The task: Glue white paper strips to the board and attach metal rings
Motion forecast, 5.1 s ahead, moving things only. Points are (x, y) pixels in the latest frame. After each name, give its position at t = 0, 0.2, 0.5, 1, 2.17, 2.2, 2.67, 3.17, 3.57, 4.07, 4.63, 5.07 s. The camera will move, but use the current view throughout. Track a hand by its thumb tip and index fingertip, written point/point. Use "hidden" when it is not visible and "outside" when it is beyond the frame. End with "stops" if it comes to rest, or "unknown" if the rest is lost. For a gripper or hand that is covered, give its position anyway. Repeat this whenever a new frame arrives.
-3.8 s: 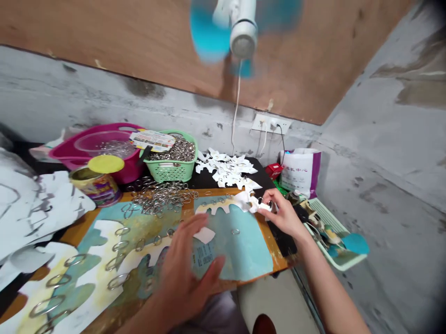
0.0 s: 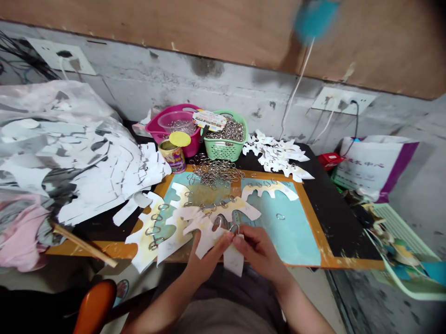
white notched paper strip with metal rings: (226, 241) (227, 247) (229, 251) (257, 215) (298, 173) stops
white notched paper strip with metal rings: (270, 188) (270, 188) (270, 188) (270, 188) (270, 188) (270, 188) (270, 188) (270, 188) (270, 188) (270, 188) (274, 199) (266, 212)
left hand: (230, 233)/(226, 235) (228, 235)/(221, 240) (226, 238)/(223, 242) (238, 253)/(243, 237) (249, 254)/(262, 233) (250, 257)/(261, 234) (253, 249)/(244, 267) (263, 265)/(263, 266) (261, 260)/(250, 277) (263, 264)/(269, 247) (273, 232)/(276, 234) (275, 224)/(267, 211)
right hand: (238, 238)/(239, 250) (237, 243)/(245, 260) (241, 246)/(239, 260) (277, 204)/(274, 194) (276, 217)/(276, 232) (281, 217)/(280, 232) (364, 255)/(358, 250) (367, 250)/(390, 250) (361, 232)/(384, 235) (313, 197)/(314, 194) (296, 197)/(296, 184) (282, 239)/(289, 218)

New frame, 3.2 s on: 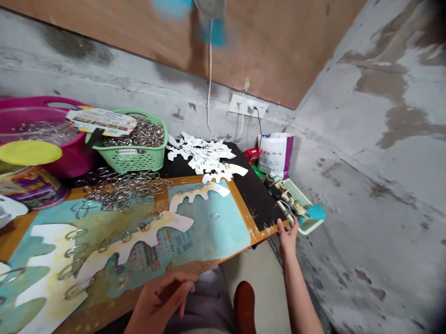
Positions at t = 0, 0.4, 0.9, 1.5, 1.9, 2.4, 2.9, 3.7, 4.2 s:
white notched paper strip with metal rings: (199, 191) (199, 191) (199, 191) (202, 205) (191, 223) (166, 243) (157, 254) (162, 280) (199, 244)
left hand: (192, 283)/(196, 283) (188, 280)/(180, 305) (189, 284)/(201, 258) (197, 243)/(206, 241) (199, 233)/(193, 221) (171, 253)/(159, 237) (159, 267)/(146, 250) (175, 321)/(161, 291) (182, 284)/(188, 275)
right hand: (279, 220)/(291, 213) (275, 208)/(288, 204) (240, 191)/(241, 188) (220, 197)/(221, 184) (210, 244)/(216, 219) (190, 240)/(186, 236) (185, 249)/(175, 250) (186, 260)/(181, 269) (218, 233)/(216, 238)

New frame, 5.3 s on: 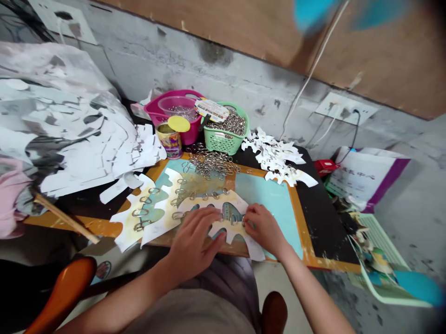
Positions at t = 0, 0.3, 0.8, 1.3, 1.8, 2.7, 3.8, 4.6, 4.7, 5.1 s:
left hand: (222, 233)/(225, 218) (240, 226)/(251, 216) (244, 226)/(245, 231) (243, 228)/(244, 233) (242, 230)/(244, 234) (241, 229)/(248, 227) (245, 231)/(252, 226) (244, 231)/(246, 234) (241, 227)/(245, 228) (245, 232)/(249, 234)
right hand: (248, 222)/(245, 225) (247, 224)/(243, 227) (255, 233)/(248, 230) (251, 229)/(247, 233) (257, 230)/(248, 224) (254, 234)/(249, 235) (254, 235)/(250, 239) (254, 234)/(248, 236) (254, 235)/(248, 237) (257, 238)/(252, 235)

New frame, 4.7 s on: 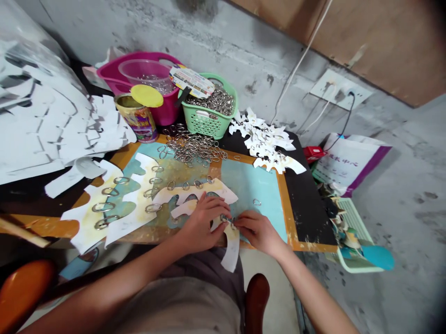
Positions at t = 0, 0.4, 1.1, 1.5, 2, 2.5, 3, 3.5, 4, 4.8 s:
white notched paper strip with metal rings: (213, 214) (214, 217) (219, 224) (217, 223) (215, 218) (215, 218) (215, 219) (214, 216) stops
left hand: (226, 220)/(230, 220) (230, 223)/(234, 225) (219, 213)/(229, 207) (219, 237)/(215, 239) (231, 225)/(233, 231) (224, 231)/(225, 230) (219, 241)/(224, 232) (222, 243)/(224, 232) (219, 239)/(224, 232) (221, 244)/(228, 236)
right hand: (239, 226)/(233, 228) (242, 229)/(237, 226) (257, 226)/(263, 216) (249, 230)/(247, 222) (240, 232)/(233, 233) (239, 236)/(231, 234) (239, 233)/(228, 229) (237, 230)/(231, 234) (233, 225)/(231, 231) (238, 233)/(235, 232)

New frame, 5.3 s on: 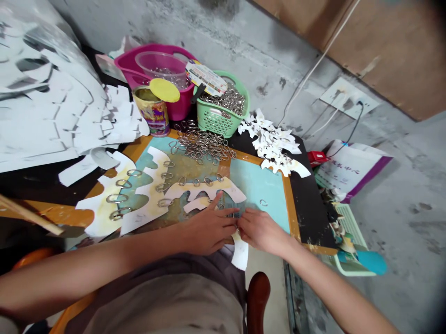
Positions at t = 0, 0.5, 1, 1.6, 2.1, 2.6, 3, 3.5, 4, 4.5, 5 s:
left hand: (230, 239)/(234, 235) (229, 243)/(237, 235) (228, 242)/(237, 236) (225, 241)/(232, 237) (228, 239)/(234, 236) (239, 229)/(252, 220) (240, 231)/(249, 223) (240, 230)/(249, 218) (240, 232)/(242, 233) (241, 235)/(245, 238) (244, 232)/(245, 237)
right hand: (241, 227)/(244, 232) (241, 236)/(239, 243) (239, 240)/(233, 244) (240, 229)/(240, 235) (241, 236)/(240, 243) (247, 239)/(245, 245) (252, 241)/(251, 245) (248, 232)/(244, 234) (251, 241)/(250, 247) (255, 234)/(256, 243) (250, 238)/(250, 243)

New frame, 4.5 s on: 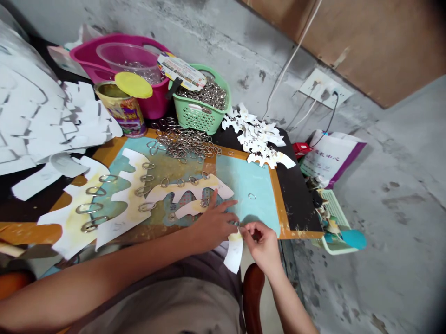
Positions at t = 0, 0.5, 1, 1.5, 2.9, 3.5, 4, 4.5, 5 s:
white notched paper strip with metal rings: (216, 216) (215, 217) (216, 215) (217, 216) (219, 217) (216, 217) (221, 219) (220, 225) (221, 228)
left hand: (232, 231)/(235, 234) (234, 228)/(235, 233) (232, 231)/(238, 235) (233, 230)/(238, 233) (237, 233)/(238, 230) (229, 243)/(234, 235) (225, 244)/(236, 232) (224, 250)/(235, 238) (221, 253)/(235, 240)
right hand: (245, 229)/(247, 237) (241, 233)/(241, 238) (245, 233)/(246, 236) (244, 244)/(250, 225) (243, 232)/(240, 237) (244, 245)/(237, 238) (268, 225)/(276, 210) (268, 201)/(275, 189) (255, 237)/(261, 219)

